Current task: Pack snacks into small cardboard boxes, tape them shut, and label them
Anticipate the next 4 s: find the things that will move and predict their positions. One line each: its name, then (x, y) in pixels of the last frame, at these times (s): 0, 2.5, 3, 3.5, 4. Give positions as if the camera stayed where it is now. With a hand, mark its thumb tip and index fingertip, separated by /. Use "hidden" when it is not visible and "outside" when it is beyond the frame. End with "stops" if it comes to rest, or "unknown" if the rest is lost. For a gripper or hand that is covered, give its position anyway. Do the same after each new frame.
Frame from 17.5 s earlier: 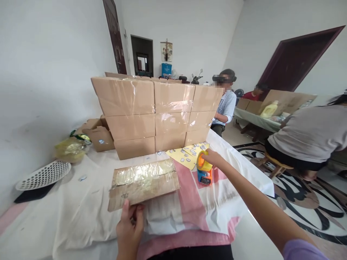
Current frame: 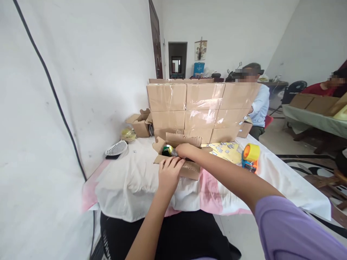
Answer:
left hand: (177, 166)/(185, 160) (161, 154)/(155, 147) (159, 158)/(155, 148) (160, 160)/(158, 151) (179, 161)/(183, 157)

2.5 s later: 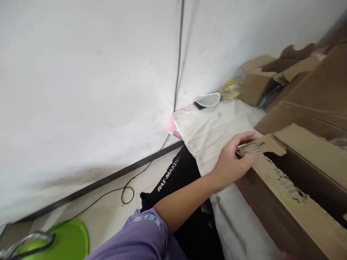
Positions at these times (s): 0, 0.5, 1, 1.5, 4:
small cardboard box with torn flaps: (301, 188) (310, 199) (292, 202) (297, 214) hidden
left hand: (255, 154)/(256, 134) (245, 155)/(253, 136) (244, 161)/(254, 145) (289, 210)/(310, 216) unknown

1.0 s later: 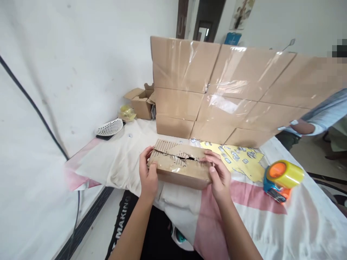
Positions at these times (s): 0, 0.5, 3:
orange and blue tape dispenser with yellow tape: (282, 181) (282, 181) (291, 192)
left hand: (153, 161)/(152, 147) (179, 170)/(186, 165) unknown
right hand: (210, 167)/(204, 162) (214, 173)/(212, 162) outside/(298, 202)

